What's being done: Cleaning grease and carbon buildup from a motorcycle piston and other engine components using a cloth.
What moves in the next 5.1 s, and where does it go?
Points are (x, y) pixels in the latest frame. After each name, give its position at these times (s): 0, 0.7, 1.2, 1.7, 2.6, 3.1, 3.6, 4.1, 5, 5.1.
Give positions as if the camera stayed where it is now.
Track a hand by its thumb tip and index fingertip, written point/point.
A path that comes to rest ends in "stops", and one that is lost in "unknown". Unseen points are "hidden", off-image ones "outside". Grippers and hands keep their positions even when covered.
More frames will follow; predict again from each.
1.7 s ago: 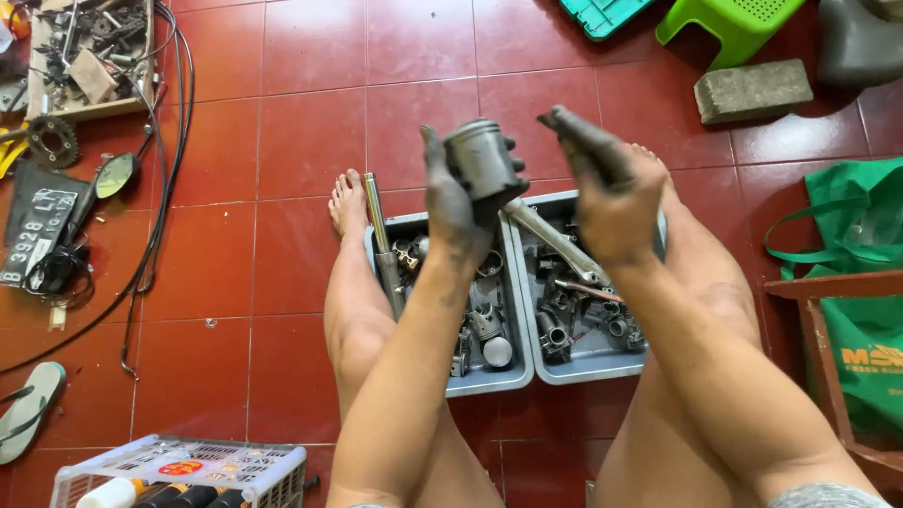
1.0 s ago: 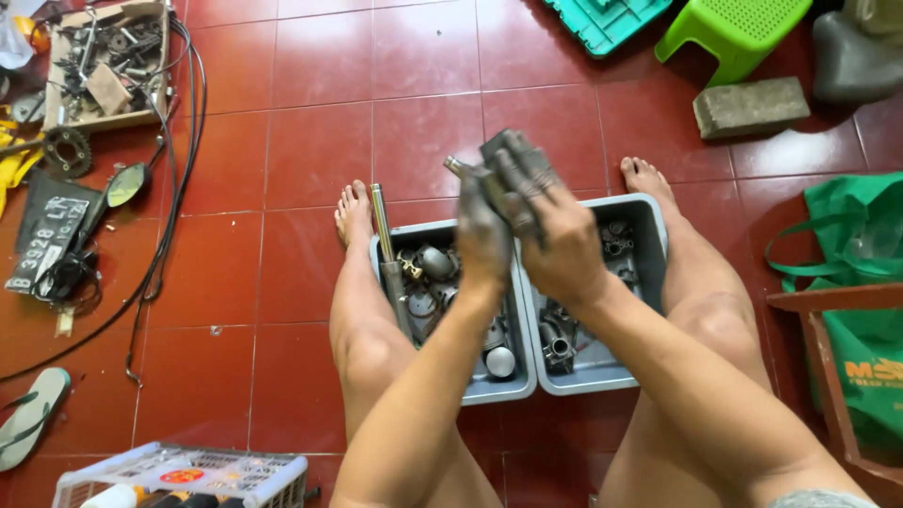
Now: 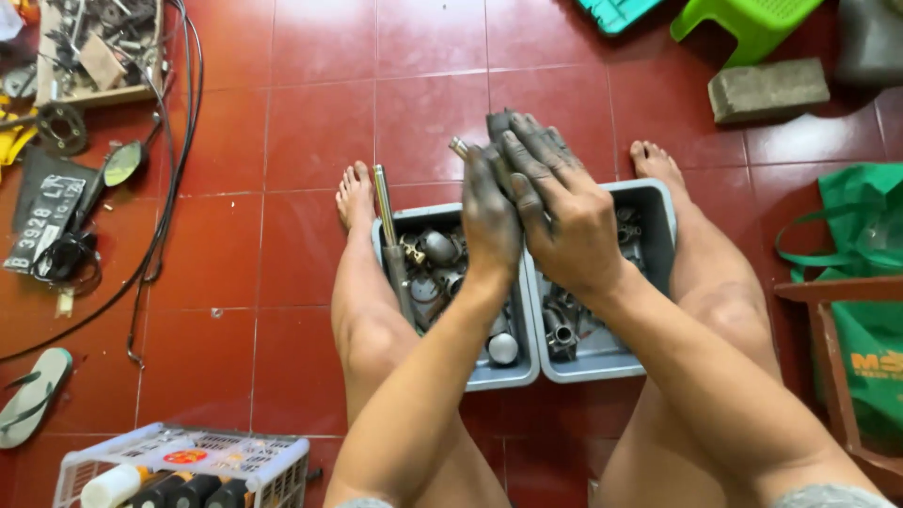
grey metal piston: (477, 143) (484, 151) (477, 144) (474, 162) (473, 150) (464, 148) (475, 151) (494, 160) (515, 175) (510, 172)
small dark cloth: (501, 131) (503, 136) (498, 176) (487, 153) (489, 163) (477, 157) (484, 168) (515, 170) (599, 129) (589, 144)
left hand: (487, 161)/(506, 151) (457, 147)/(496, 138) (444, 112)/(470, 125) (455, 136)/(488, 138) (446, 123)/(477, 132) (429, 121)/(469, 127) (437, 128)/(477, 138) (450, 121)/(510, 132) (465, 121)/(491, 135) (458, 120)/(482, 135)
right hand: (511, 173)/(498, 136) (511, 183)/(498, 145) (510, 210)/(491, 175) (496, 200)/(484, 162) (491, 202)/(474, 166) (494, 205)/(475, 172) (493, 194)/(479, 157) (492, 191)/(502, 147) (565, 132)/(582, 119) (549, 150)/(587, 119)

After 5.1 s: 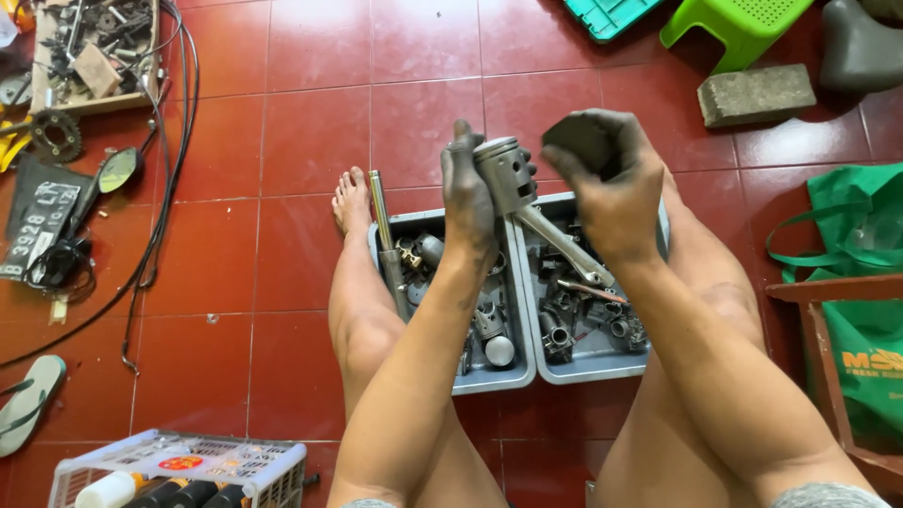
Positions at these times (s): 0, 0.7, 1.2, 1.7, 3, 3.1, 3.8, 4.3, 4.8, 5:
grey metal piston: (505, 174) (478, 159) (479, 156) (479, 160) (451, 151) (460, 158) (464, 153) (474, 169) (466, 160) (461, 158)
small dark cloth: (583, 145) (516, 201) (514, 202) (532, 191) (483, 181) (488, 176) (488, 188) (493, 173) (491, 167) (490, 164)
left hand: (454, 122)/(477, 138) (436, 126)/(443, 136) (434, 124)/(442, 135) (446, 115)/(450, 121) (427, 123)/(446, 137) (438, 125)/(453, 138) (433, 120)/(446, 137) (452, 140)/(459, 149) (443, 128)/(456, 143) (440, 127)/(454, 136)
right hand: (544, 152)/(581, 121) (504, 200)/(493, 187) (500, 196)/(496, 192) (508, 181)/(501, 169) (496, 187)/(472, 177) (500, 183)/(476, 173) (502, 191)/(473, 194) (515, 177)/(482, 177) (492, 215)/(467, 164) (476, 225)/(463, 165)

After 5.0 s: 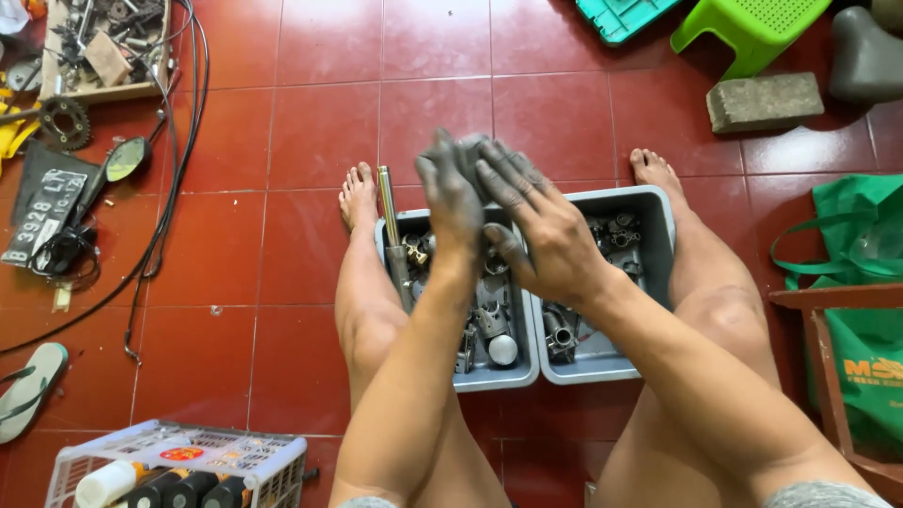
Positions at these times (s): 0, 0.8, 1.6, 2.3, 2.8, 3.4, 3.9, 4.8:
grey metal piston: (473, 158) hidden (485, 157) (473, 155) (493, 173) (480, 157) (484, 164) (490, 175)
small dark cloth: (503, 164) (500, 153) hidden hidden (501, 151) (505, 148) (508, 146) (503, 156)
left hand: (453, 126)/(465, 137) (476, 139)/(488, 146) (462, 119)/(470, 138) (445, 123)/(446, 130) (468, 148)/(483, 158) (462, 130)/(462, 130) (493, 137)/(494, 144) (478, 140)/(502, 154)
right hand: (487, 225)/(476, 164) (501, 210)/(493, 150) (497, 228)/(491, 161) (489, 235)/(478, 169) (501, 219)/(498, 146) (493, 229)/(490, 158) (505, 218)/(506, 138) (499, 226)/(498, 150)

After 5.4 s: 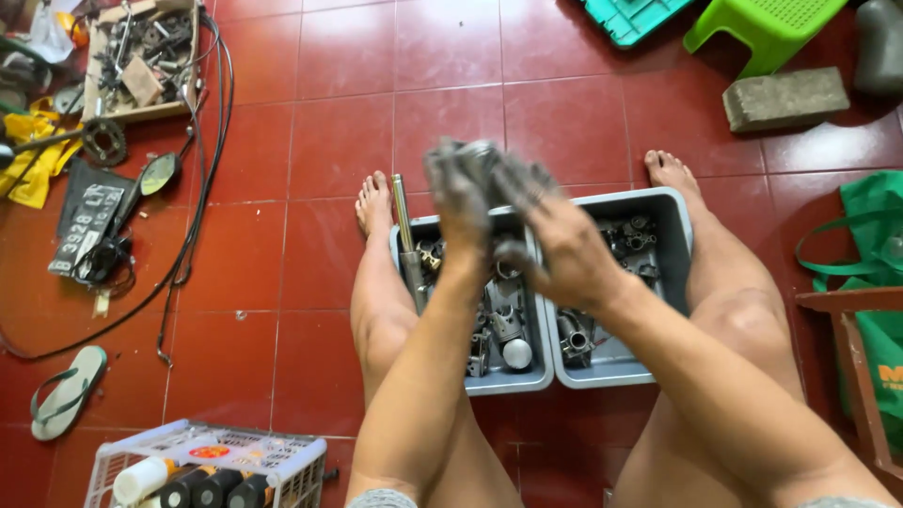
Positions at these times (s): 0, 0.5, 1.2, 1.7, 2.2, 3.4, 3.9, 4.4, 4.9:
grey metal piston: (478, 167) (488, 170) (502, 176) (512, 187) (532, 190) (561, 232) (532, 222) (531, 186) (520, 214)
small dark cloth: (504, 156) (503, 151) (509, 152) hidden hidden (610, 237) hidden hidden hidden
left hand: (445, 144)/(468, 144) (430, 141)/(460, 138) (487, 140)/(507, 147) (471, 145)/(507, 151) (503, 155)/(521, 153) (541, 176)/(556, 198) (511, 180)/(544, 181) (492, 154)/(525, 149) (479, 173)/(522, 166)
right hand: (486, 256)/(487, 171) (501, 230)/(504, 150) (500, 228)/(505, 150) (504, 227)/(511, 156) (536, 240)/(544, 140) (534, 290)/(564, 195) (536, 335)/(543, 236) (528, 283)/(540, 181) (511, 323)/(516, 221)

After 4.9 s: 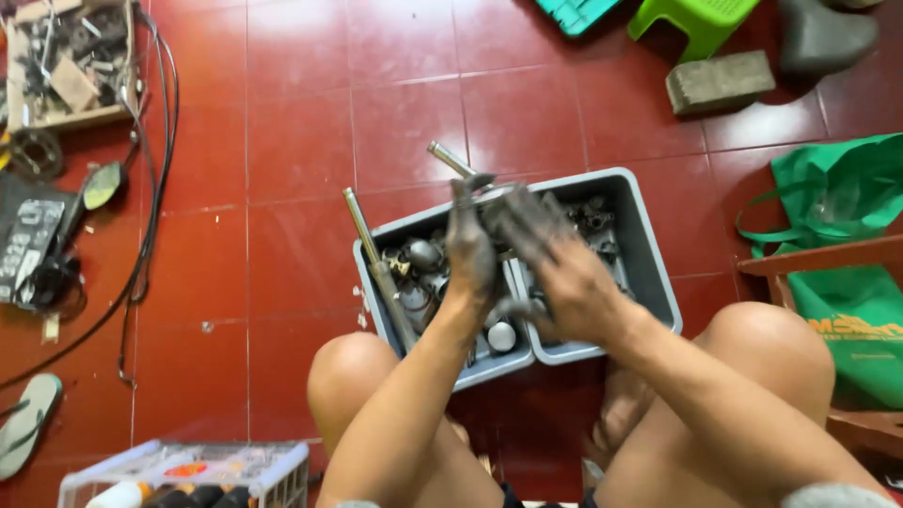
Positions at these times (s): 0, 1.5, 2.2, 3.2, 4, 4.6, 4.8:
grey metal piston: (497, 212) (466, 241) (469, 292) hidden hidden (418, 317) (418, 317)
small dark cloth: hidden (520, 259) (531, 263) (569, 228) (560, 200) (506, 253) (508, 262)
metal throttle body with round pulley: hidden hidden hidden (440, 274) (505, 245) (490, 254) (478, 254)
left hand: (458, 173)/(497, 166) (416, 220)/(466, 219) (480, 309)/(474, 274) (467, 288)/(453, 285) (453, 246)/(500, 226) (453, 225)/(489, 220) (442, 221)/(477, 236)
right hand: (494, 314)/(495, 218) (481, 281)/(501, 243) (557, 289)/(541, 274) (570, 246)/(573, 233) (568, 201)/(576, 205) (479, 242)/(508, 199) (468, 257)/(490, 251)

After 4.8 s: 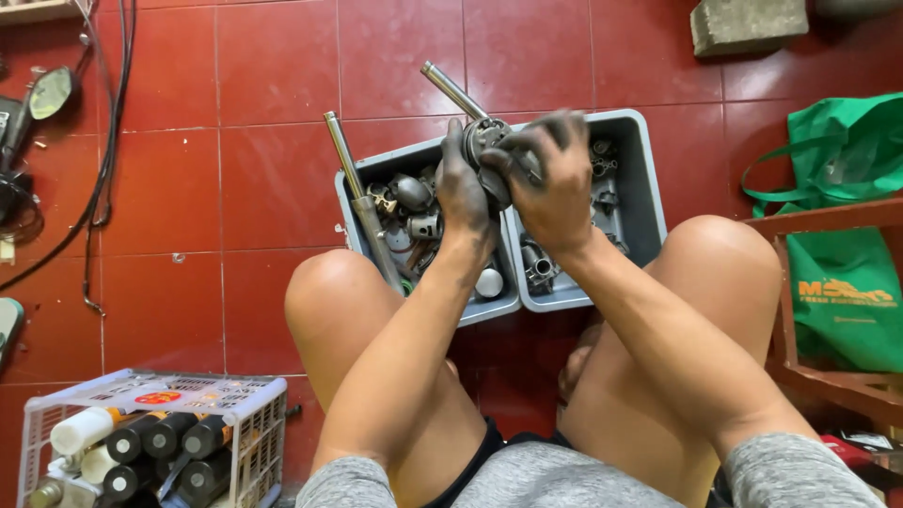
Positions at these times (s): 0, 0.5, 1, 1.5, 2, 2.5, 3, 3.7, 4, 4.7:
small dark cloth: (519, 161) (476, 162) (483, 161) (489, 143) (527, 125) (535, 136) (499, 156) (509, 156) (529, 160) (528, 164)
metal throttle body with round pulley: (488, 155) (453, 159) (461, 168) (465, 160) (479, 166) (489, 166) (482, 169) (460, 151) (496, 161) (502, 158)
left hand: (452, 116)/(488, 136) (434, 119)/(457, 132) (439, 129)/(451, 140) (438, 128)/(439, 140) (443, 131)/(460, 135) (456, 132)/(478, 142) (458, 134)/(484, 145) (422, 105)/(456, 125) (479, 118)/(489, 131) (491, 111)/(486, 122)
right hand: (478, 154)/(501, 149) (465, 205)/(458, 154) (459, 207)/(450, 145) (487, 159)/(461, 129) (538, 124)/(548, 97) (526, 140)/(533, 112) (489, 169)/(478, 146) (513, 155)/(510, 150) (512, 150)/(505, 137) (502, 183)/(523, 144)

